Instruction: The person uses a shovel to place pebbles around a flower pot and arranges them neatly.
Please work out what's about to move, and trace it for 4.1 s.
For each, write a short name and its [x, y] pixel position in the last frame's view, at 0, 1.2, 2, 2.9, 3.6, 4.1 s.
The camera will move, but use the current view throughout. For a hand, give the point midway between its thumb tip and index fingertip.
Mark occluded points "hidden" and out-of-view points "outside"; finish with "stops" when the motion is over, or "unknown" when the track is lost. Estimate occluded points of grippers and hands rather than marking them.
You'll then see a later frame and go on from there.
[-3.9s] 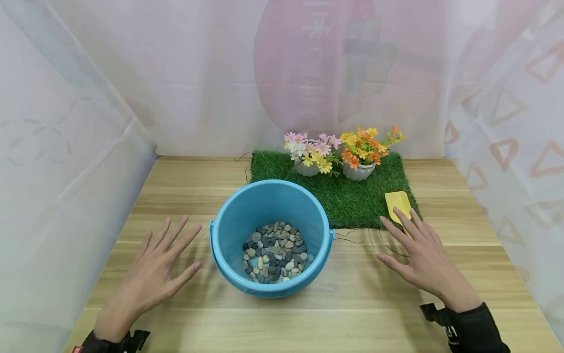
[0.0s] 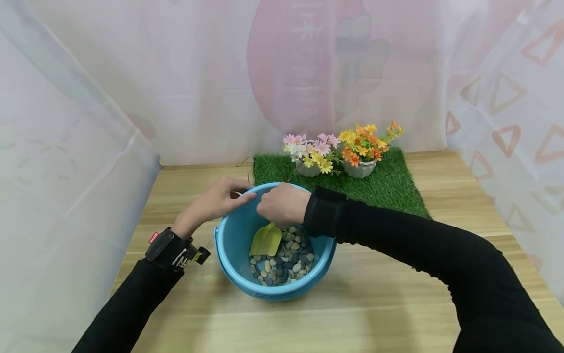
yellow plastic shovel: [272, 228] [282, 244] [282, 242] [288, 237] [299, 226] [320, 212]
small bunch of cream pebbles: hidden [267, 279] [266, 278] [263, 275] [268, 261] [282, 242]
right hand: [264, 218] [282, 240] [284, 234] [294, 231] [306, 222] [324, 213]

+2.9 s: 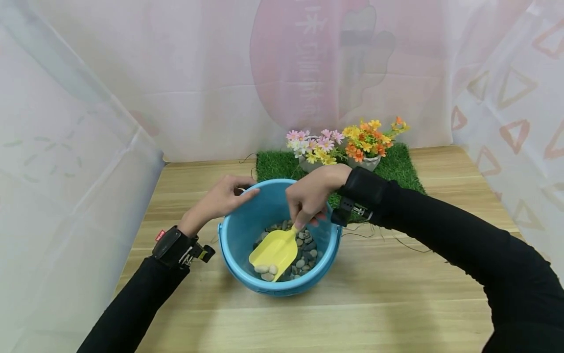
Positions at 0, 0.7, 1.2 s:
yellow plastic shovel: [292, 233] [303, 222] [324, 209]
small bunch of cream pebbles: [266, 272] [271, 258] [286, 238]
right hand: [297, 228] [309, 218] [327, 210]

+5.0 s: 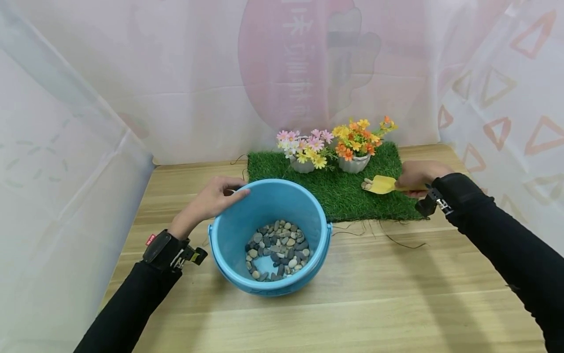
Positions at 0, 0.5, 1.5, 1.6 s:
yellow plastic shovel: [397, 185] [398, 186] [397, 180] [389, 175]

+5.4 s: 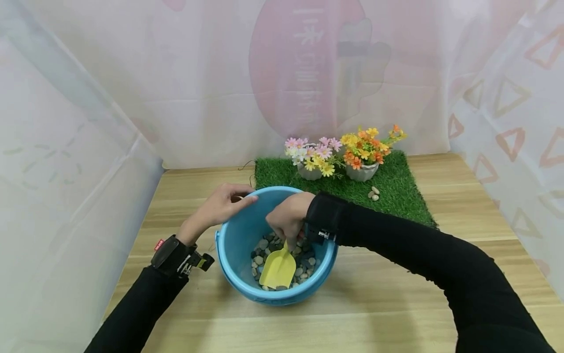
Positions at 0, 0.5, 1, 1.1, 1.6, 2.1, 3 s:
yellow plastic shovel: [285, 250] [285, 250] [283, 245] [283, 244] [285, 239] [284, 235] [304, 224]
grey oval pebble: [281, 287] [279, 287] [276, 286] [275, 286] [269, 283] [261, 279] [273, 262]
right hand: [286, 244] [286, 244] [286, 241] [286, 240] [288, 236] [288, 232] [309, 223]

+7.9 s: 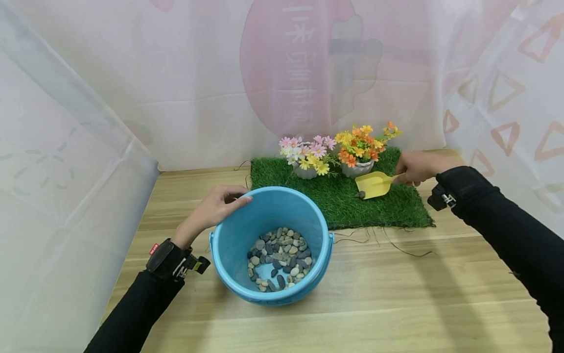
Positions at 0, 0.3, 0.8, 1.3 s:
yellow plastic shovel: [391, 179] [394, 179] [401, 179] [380, 185]

